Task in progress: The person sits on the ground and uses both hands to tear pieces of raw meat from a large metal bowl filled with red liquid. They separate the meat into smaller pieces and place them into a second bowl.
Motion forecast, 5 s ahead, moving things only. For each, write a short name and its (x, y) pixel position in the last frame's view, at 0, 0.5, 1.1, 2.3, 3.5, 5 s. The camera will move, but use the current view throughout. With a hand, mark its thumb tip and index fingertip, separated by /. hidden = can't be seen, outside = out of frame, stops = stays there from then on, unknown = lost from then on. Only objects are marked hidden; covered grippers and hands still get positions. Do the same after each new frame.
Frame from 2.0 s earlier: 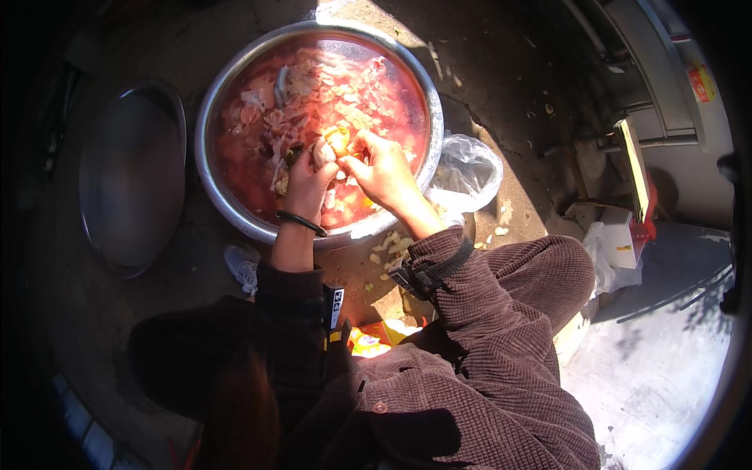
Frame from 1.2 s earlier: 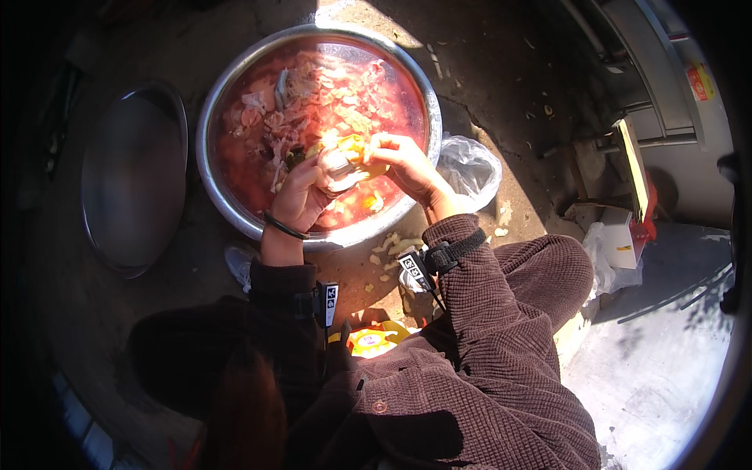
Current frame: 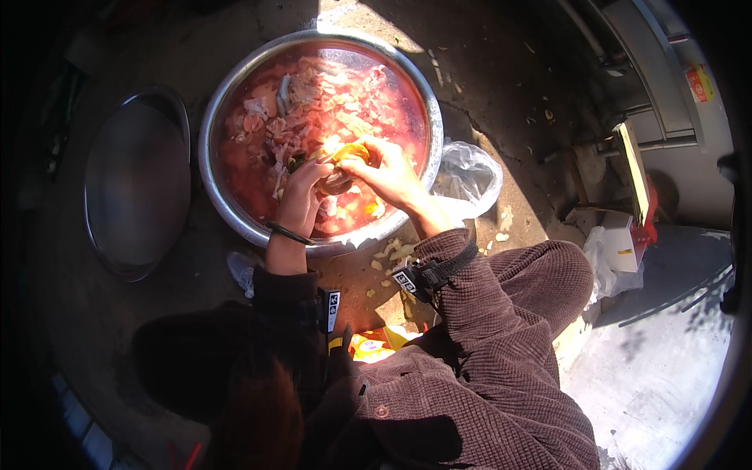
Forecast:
raw chicken gizzard: (335, 177) (334, 178) (337, 177) (334, 175) (330, 180) (311, 171)
yellow gizzard lining: (351, 154) (362, 164) (365, 163) (351, 184) (354, 195) (508, 125)
left hand: (323, 170)/(336, 155) (322, 166)/(333, 155) (320, 162)/(335, 150) (335, 162)/(338, 161) (331, 165)/(339, 159) (301, 150)/(299, 166)
right hand: (347, 160)/(347, 156) (349, 158)/(348, 157) (348, 158)/(350, 154) (348, 168)/(347, 167) (339, 167)/(346, 163) (461, 122)/(462, 109)

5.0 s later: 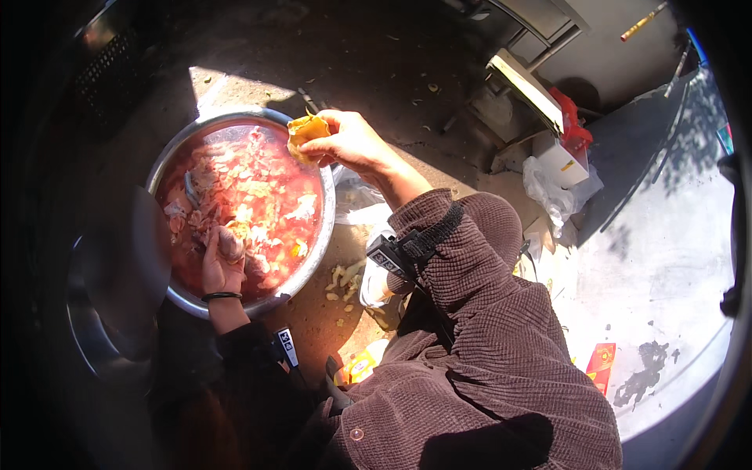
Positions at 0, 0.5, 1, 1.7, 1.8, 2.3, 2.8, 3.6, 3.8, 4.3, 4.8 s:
raw chicken gizzard: (229, 243) (215, 229) (229, 235) (262, 249) (258, 245) stops
yellow gizzard lining: (307, 136) (553, 325) (567, 363) (594, 388) hidden hidden hidden hidden hidden hidden hidden
left hand: (214, 230)/(218, 243) (205, 218)/(213, 214) (245, 176)/(254, 176) (246, 242)/(257, 241) (244, 240)/(255, 237) (239, 242)/(249, 234) (242, 242)/(250, 232) (247, 237)/(256, 233) (245, 236)/(254, 231) (241, 236)/(249, 229) (262, 259)/(256, 228)
right hand: (304, 148)/(305, 136) (555, 328)/(555, 328) (574, 367)/(575, 371) (321, 216)/(313, 202) (267, 234)/(263, 212) (262, 238)/(262, 240) (264, 241)/(263, 241) (269, 247)/(267, 243) (268, 247)/(264, 243) (273, 245)/(267, 239) (273, 253)/(272, 250)

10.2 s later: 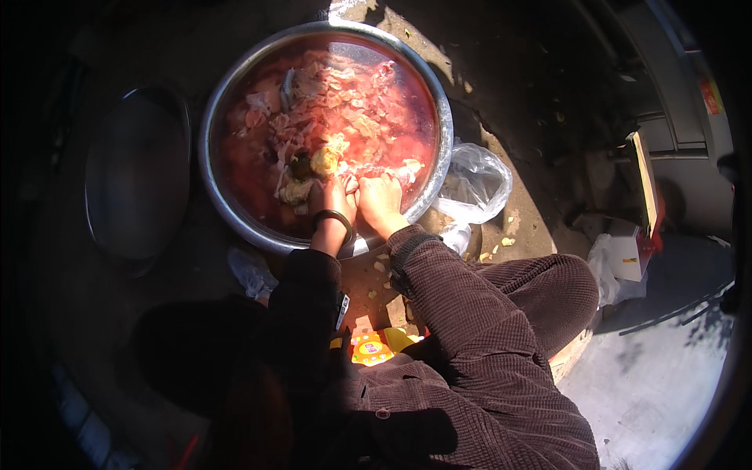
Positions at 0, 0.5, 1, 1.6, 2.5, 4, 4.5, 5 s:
raw chicken gizzard: (349, 186) (349, 175) (352, 180) (348, 178) (341, 168) (348, 166) (345, 170) (365, 184)
left hand: (349, 193)/(336, 183) (353, 185)/(352, 181) (348, 179)/(352, 177) (343, 167)/(349, 163) (333, 156)/(343, 159) (342, 154)/(349, 150) (344, 159)/(349, 159) (362, 180)/(354, 176)
right hand: (362, 185)/(366, 184) (382, 175)/(372, 172) (374, 171)/(368, 168) (354, 177)/(357, 170) (353, 167)/(356, 160) (359, 158)/(355, 168) (373, 158)/(372, 162) (378, 175)/(386, 181)

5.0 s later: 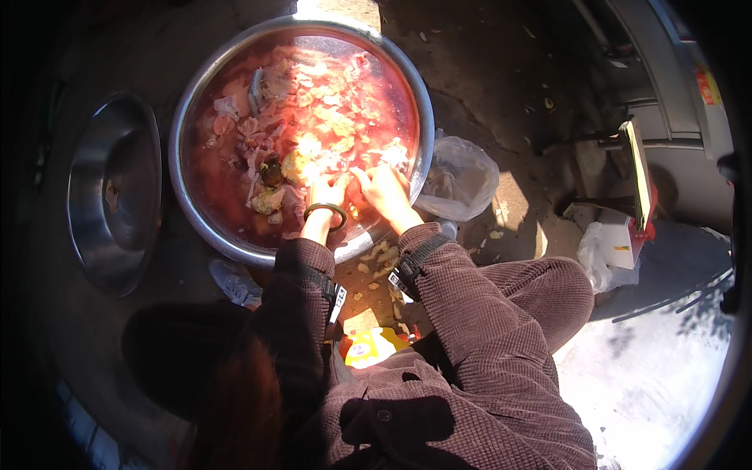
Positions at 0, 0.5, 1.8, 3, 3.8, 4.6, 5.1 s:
raw chicken gizzard: (343, 184) (317, 176) (256, 170) hidden hidden hidden hidden
small yellow membrane scrap: (359, 209) (359, 209) hidden (326, 162) (304, 196) (289, 183) (275, 209)
left hand: (340, 180)/(332, 176) (299, 162)/(307, 150) (243, 165)/(242, 159) (294, 181)/(289, 173) (295, 184)/(301, 184) (292, 191)/(260, 171) (300, 187)/(274, 143)
right hand: (355, 176)/(365, 180) (326, 165)/(326, 160) (348, 192)/(356, 174) (336, 162)/(331, 151) (310, 200)/(312, 187) (343, 174)/(351, 165) (335, 138)/(349, 117)

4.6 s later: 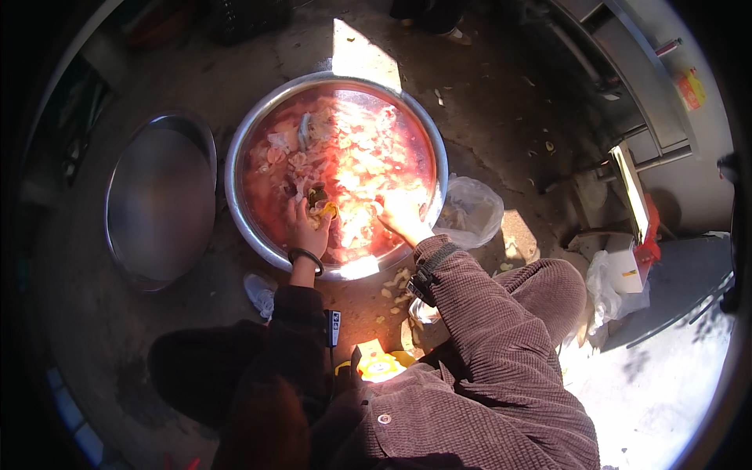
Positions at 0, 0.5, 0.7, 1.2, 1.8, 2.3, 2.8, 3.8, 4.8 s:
small yellow membrane scrap: (328, 210) (315, 232) stops
clear plastic bag: (471, 211) (471, 211) (471, 211) (471, 211) (471, 211) (471, 211) (486, 207) (547, 353) hidden
left hand: (330, 217)/(304, 199) (336, 216)/(316, 177) (331, 212)/(314, 181) (298, 210)/(283, 200) (319, 214)/(299, 198) (281, 215)/(265, 212) (258, 224)/(243, 224) (279, 224)/(246, 231) (289, 162)/(267, 145)
right hand: (374, 205)/(380, 198) (368, 176)/(378, 161) (345, 177)/(353, 160) (349, 192)/(350, 178) (367, 183)/(357, 165) (540, 203)/(539, 189) (511, 230)/(511, 225) (608, 282)/(622, 266) (424, 187)/(427, 164)

